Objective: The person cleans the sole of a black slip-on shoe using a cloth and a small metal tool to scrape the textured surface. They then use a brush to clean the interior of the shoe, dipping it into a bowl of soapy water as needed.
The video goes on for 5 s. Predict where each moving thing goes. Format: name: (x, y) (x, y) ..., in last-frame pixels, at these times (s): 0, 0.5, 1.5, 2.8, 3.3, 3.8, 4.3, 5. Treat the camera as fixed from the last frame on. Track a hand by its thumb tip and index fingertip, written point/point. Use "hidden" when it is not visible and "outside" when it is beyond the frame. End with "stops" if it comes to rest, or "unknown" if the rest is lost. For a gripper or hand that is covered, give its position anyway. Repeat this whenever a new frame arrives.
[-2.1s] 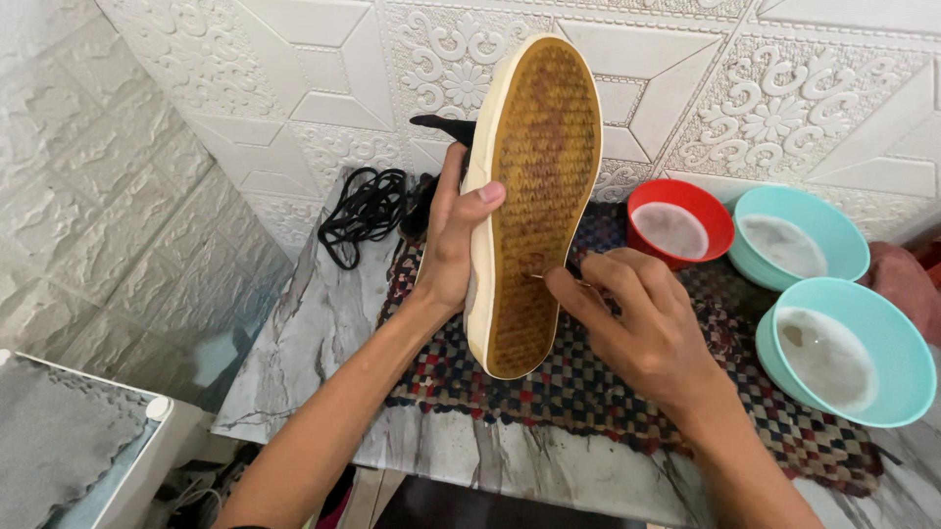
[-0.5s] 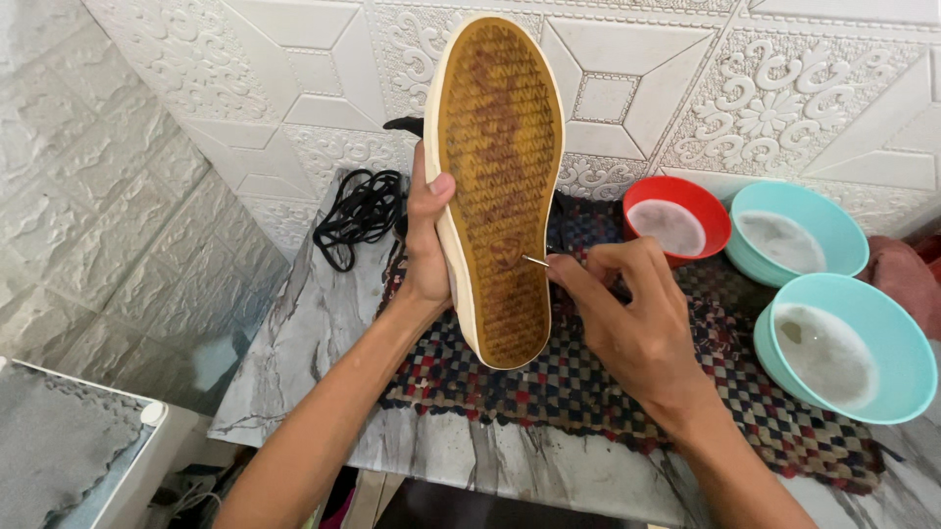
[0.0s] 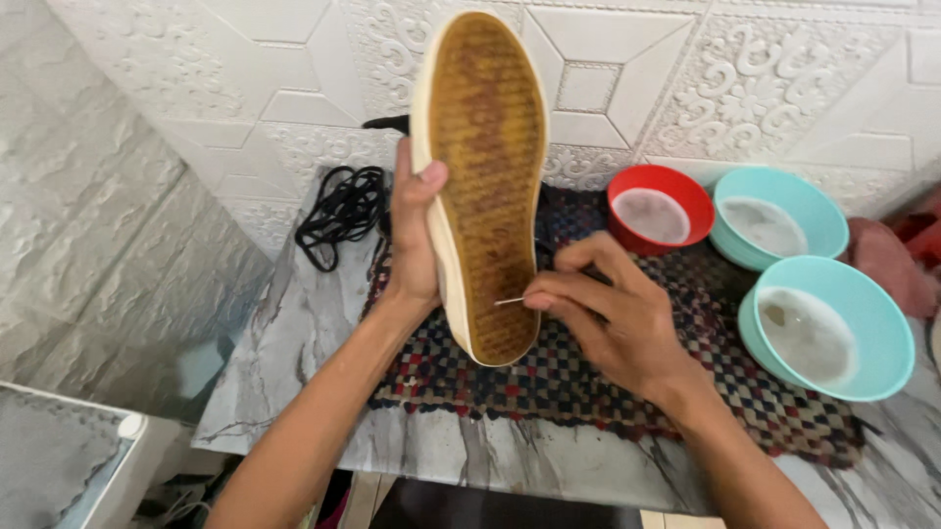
black shoe with gum sole: (479, 188) (444, 168) (451, 186) (436, 206) (451, 219) (469, 233) (507, 251) (488, 230)
small thin metal pick: (512, 300) (796, 259) hidden hidden hidden hidden hidden hidden
left hand: (443, 175)/(448, 127) (382, 164)/(446, 130) (381, 170)/(441, 151) (349, 158)/(417, 137) (375, 173)/(463, 153) (384, 171)/(465, 146) (437, 178)/(522, 181) (450, 183)/(494, 164)
right hand: (532, 307)/(528, 289) (808, 280)/(818, 271) (771, 315)/(787, 273) (548, 274)/(575, 212) (509, 218)/(484, 203) (536, 207)/(518, 187) (515, 85)/(530, 46) (470, 133)/(434, 75)

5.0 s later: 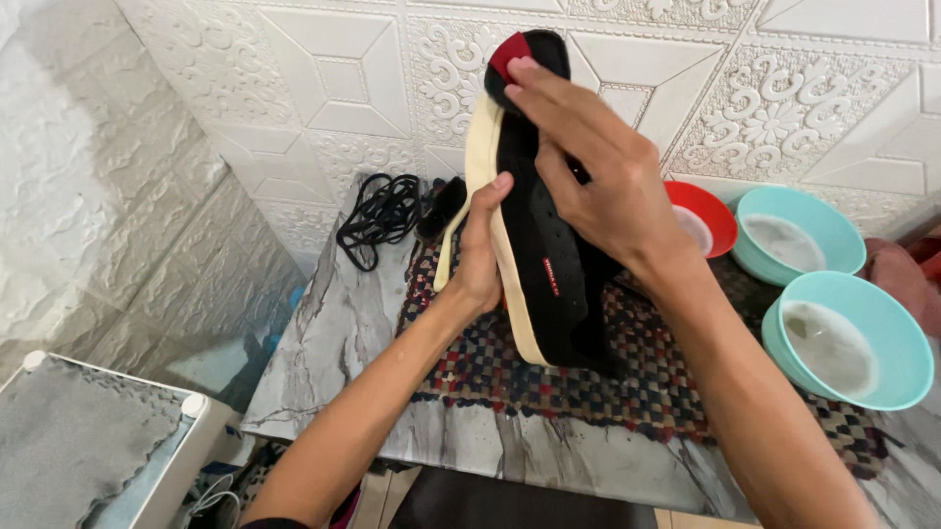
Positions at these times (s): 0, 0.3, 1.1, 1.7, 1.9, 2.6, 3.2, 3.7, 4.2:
black shoe with gum sole: (537, 235) (525, 234) (512, 223) (497, 217) (440, 187) (435, 129) (433, 178) (445, 173) (442, 175)
black toothbrush-style scrubbing brush: hidden hidden hidden hidden hidden (588, 241) (588, 241) (588, 241) (576, 225)
slim black long-handled brush: (622, 284) (622, 284) (622, 284) (622, 284) (622, 284) (607, 250) (604, 243) (614, 254) (614, 254)
left hand: (506, 191)/(543, 175) (491, 190)/(529, 163) (461, 162)/(527, 143) (417, 154)/(492, 125) (337, 141)/(381, 97) (330, 97)/(382, 49) (347, 160)/(439, 98) (349, 124)/(399, 87) (340, 124)/(387, 92)
right hand: (539, 145)/(515, 93) (529, 147)/(475, 119) (511, 103)/(523, 86) (563, 74)/(569, 105) (596, 232)/(601, 229) (604, 271)/(619, 276) (596, 256)/(613, 232) (590, 213)/(564, 209) (563, 243)/(578, 251)

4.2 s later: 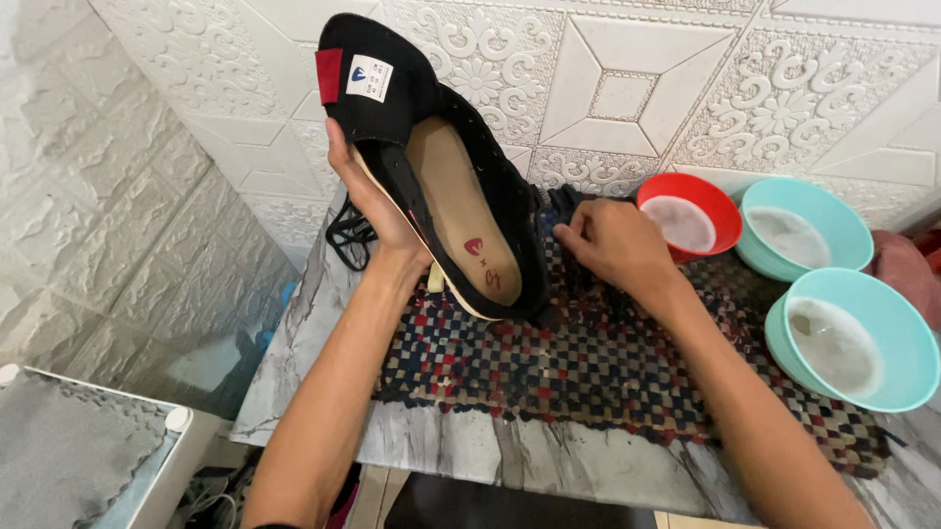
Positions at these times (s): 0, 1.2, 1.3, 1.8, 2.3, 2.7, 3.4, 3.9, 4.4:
black shoe with gum sole: (434, 173) (473, 192) (475, 188) (484, 197) (478, 187) (474, 185) (495, 209) (470, 182) (482, 196)
black toothbrush-style scrubbing brush: (576, 220) (827, 241) (832, 219) (716, 220) (888, 309) (875, 339) (554, 252) (536, 263) (519, 208)
left hand: (320, 122)/(372, 82) (384, 146)/(435, 99) (386, 148)/(433, 99) (394, 158)/(437, 105) (391, 154)/(433, 100) (381, 153)/(424, 99) (409, 179)/(472, 131) (383, 155)/(443, 100) (406, 154)/(483, 121)
right hand: (562, 240)/(578, 248) (851, 239)/(848, 245) (870, 230)/(869, 237) (747, 240)/(744, 243) (929, 335)/outside (926, 362)/(919, 342) (601, 307)/(582, 263) (574, 327)/(557, 280) (555, 300)/(545, 234)

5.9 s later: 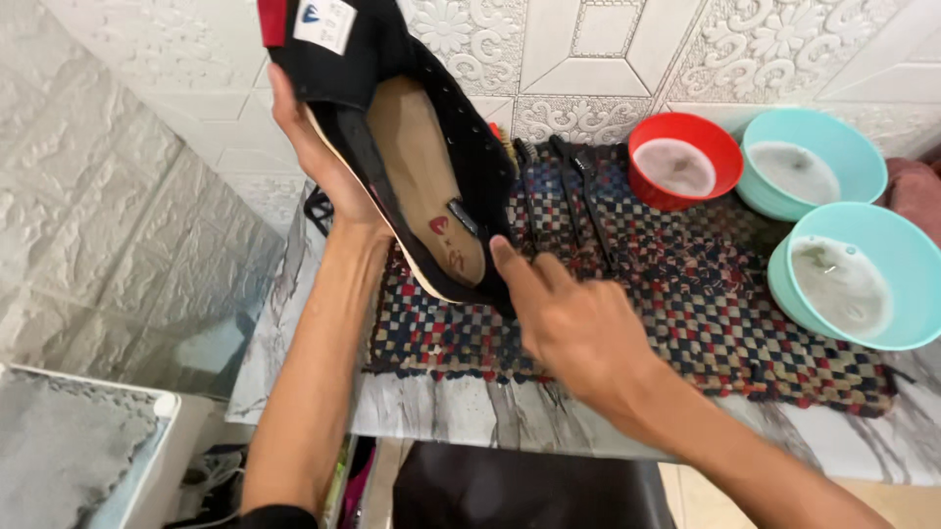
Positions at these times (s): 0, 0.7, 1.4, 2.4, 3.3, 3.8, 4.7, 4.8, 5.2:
black shoe with gum sole: (394, 147) (377, 144) (415, 137) (479, 195) (461, 193) (472, 186) (436, 162) (420, 153) (400, 149)
black toothbrush-style scrubbing brush: (476, 229) (744, 138) (907, 245) (499, 152) (487, 165) (481, 172) (467, 213) (472, 229) (489, 231)
left hand: (283, 78)/(351, 9) (268, 91)/(320, 33) (322, 101)/(426, 66) (389, 105)/(482, 85) (383, 101)/(486, 89) (382, 100)/(458, 64) (331, 94)/(435, 58) (306, 100)/(382, 44) (288, 132)/(341, 67)
right hand: (534, 272)/(501, 228) (784, 167)/(787, 148) (924, 251)/outside (556, 171)/(509, 167) (484, 203)/(506, 207) (491, 201)/(515, 198) (487, 178)/(507, 194) (512, 210)/(515, 208) (544, 293)/(510, 240)

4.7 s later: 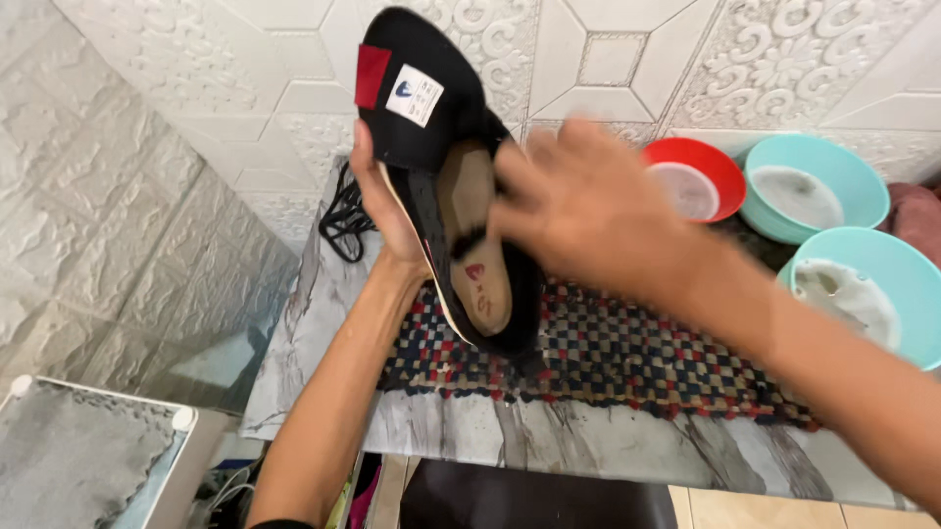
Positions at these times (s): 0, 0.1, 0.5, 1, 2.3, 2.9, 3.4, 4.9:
black shoe with gum sole: (448, 191) (434, 182) (413, 177) (424, 169) (420, 173) (424, 181) (437, 182) (421, 174)
black toothbrush-style scrubbing brush: (478, 238) (483, 253) (498, 255) (464, 206) (448, 238) (706, 145) (738, 166) (467, 222)
left hand: (351, 129)/(449, 95) (328, 134)/(399, 82) (308, 162)/(358, 101) (322, 150)/(370, 111) (351, 122)/(374, 113) (326, 149)/(353, 109) (333, 147)/(361, 103) (340, 134)/(359, 98)
right hand: (497, 205)/(516, 220) (521, 236)/(524, 233) (553, 314)/(519, 264) (506, 252)/(502, 259) (492, 249)/(480, 251) (724, 185)/(725, 147) (759, 192)/(751, 169) (515, 282)/(501, 235)

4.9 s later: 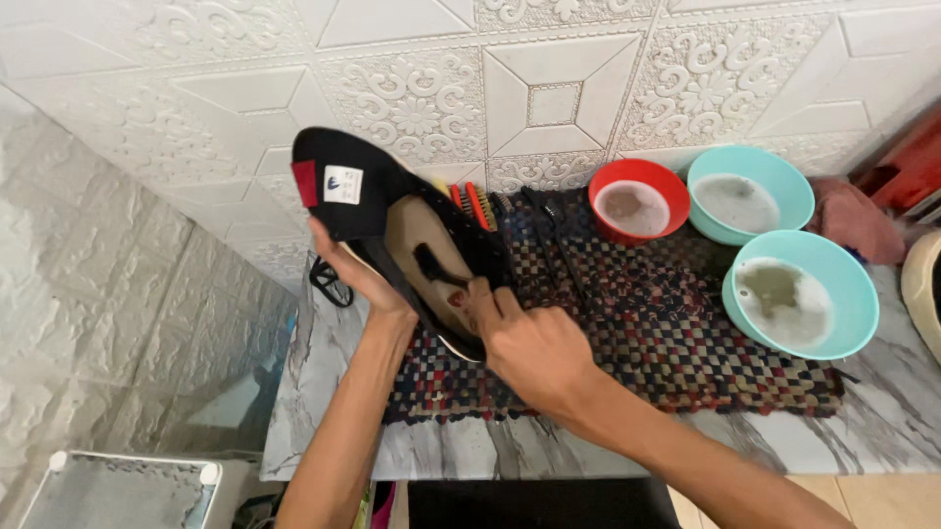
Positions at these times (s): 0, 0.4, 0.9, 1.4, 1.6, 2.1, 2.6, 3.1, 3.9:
black shoe with gum sole: (400, 238) (399, 237) (414, 237) (414, 235) (402, 232) (390, 235) (401, 240) (398, 232) (359, 232)
black toothbrush-style scrubbing brush: (445, 273) (450, 245) (429, 232) (439, 206) (413, 232) (421, 271) (427, 219) (438, 238) (641, 224)
left hand: (325, 219)/(338, 178) (314, 228)/(349, 180) (341, 242)/(368, 198) (326, 246)/(337, 206) (334, 239)/(358, 193) (336, 235)/(355, 188) (326, 239)/(353, 190) (315, 233)/(328, 187) (270, 232)/(294, 179)
right hand: (493, 322)/(477, 280) (498, 310)/(461, 266) (474, 296)/(438, 257) (466, 273)/(426, 233) (461, 278)/(421, 242) (455, 291)/(407, 261) (466, 295)/(431, 244) (479, 304)/(440, 257) (660, 259)/(650, 232)

